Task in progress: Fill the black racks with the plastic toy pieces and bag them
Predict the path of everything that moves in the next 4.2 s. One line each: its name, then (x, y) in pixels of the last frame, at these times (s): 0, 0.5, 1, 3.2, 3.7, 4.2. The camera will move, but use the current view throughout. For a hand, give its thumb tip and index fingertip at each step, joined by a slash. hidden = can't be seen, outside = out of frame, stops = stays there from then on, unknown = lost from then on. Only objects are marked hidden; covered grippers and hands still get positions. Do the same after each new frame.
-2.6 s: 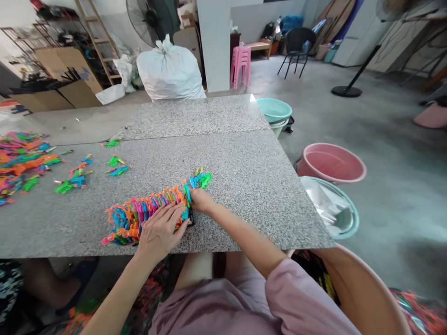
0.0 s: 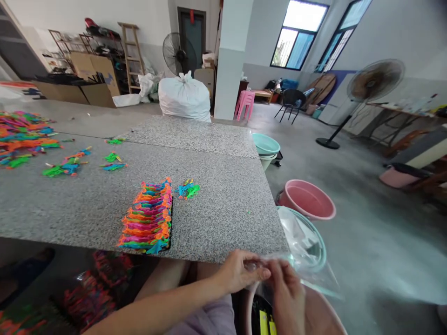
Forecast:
black rack filled with colorful toys: (149, 219) (149, 219) (149, 219) (138, 286) (120, 282) (121, 286)
clear plastic bag: (300, 272) (250, 260) (209, 177) (173, 214) (160, 212) (150, 249)
left hand: (273, 274)/(267, 272) (230, 226)/(230, 233) (151, 163)/(167, 166) unknown
right hand: (275, 263)/(273, 267) (264, 273)/(272, 268) (217, 197)/(226, 199) (180, 273)/(176, 282) (180, 246)/(177, 250) (168, 318)/(161, 319)

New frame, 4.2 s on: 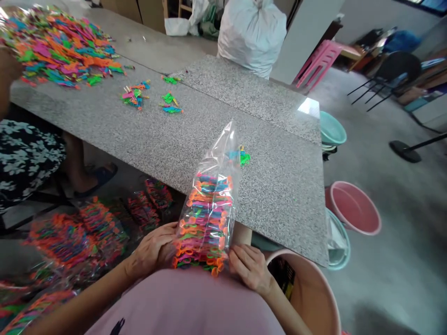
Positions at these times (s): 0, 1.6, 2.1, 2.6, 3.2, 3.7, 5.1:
black rack filled with colorful toys: (205, 225) outside hidden hidden hidden hidden hidden
blue plastic toy piece: (233, 155) (233, 155) (233, 155) (233, 155) (232, 156) (231, 198) (240, 209)
green plastic toy piece: (244, 157) (244, 157) (244, 157) (244, 157) (244, 157) (243, 168) (253, 164)

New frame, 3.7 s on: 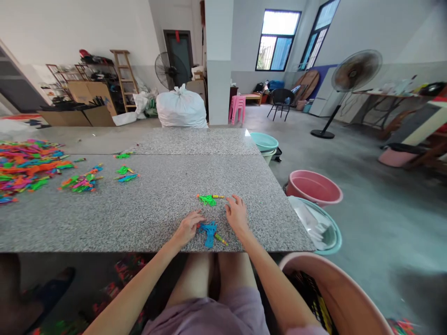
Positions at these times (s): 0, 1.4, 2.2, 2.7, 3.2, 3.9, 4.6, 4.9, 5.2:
blue plastic toy piece: (210, 233) (216, 238) (223, 248) (226, 247) (221, 251) (222, 263) (224, 270) (228, 271) (229, 271)
green plastic toy piece: (208, 199) (215, 192) stops
left hand: (196, 222)/(207, 222) (211, 252)/(215, 242) (208, 261)/(220, 250) (215, 256)/(221, 251) (228, 271)/(227, 257) (223, 256)/(215, 252) (221, 257)/(222, 265) (227, 258)/(226, 264) (231, 260)/(227, 262)
right hand: (227, 206)/(224, 200) (214, 247)/(221, 247) (220, 255)/(223, 265) (219, 252)/(224, 256) (224, 252)/(229, 261) (229, 266)/(228, 263) (233, 265)/(229, 258) (236, 264)/(232, 258) (236, 264)/(232, 259)

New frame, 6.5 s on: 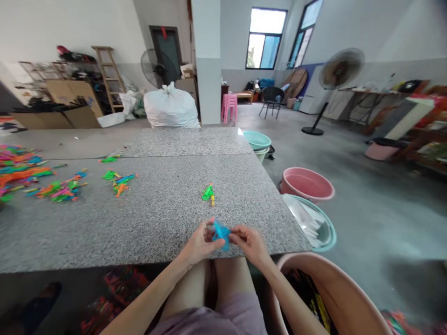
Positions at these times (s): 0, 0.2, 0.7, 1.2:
blue plastic toy piece: (221, 234) (230, 202) (221, 199) (221, 199)
left hand: (221, 237)/(214, 225) (184, 209)/(172, 199) (130, 202)/(113, 201) (130, 201)/(114, 201)
right hand: (232, 232)/(229, 233) (237, 203)/(237, 204) (223, 207)/(225, 193) (224, 203)/(226, 191)

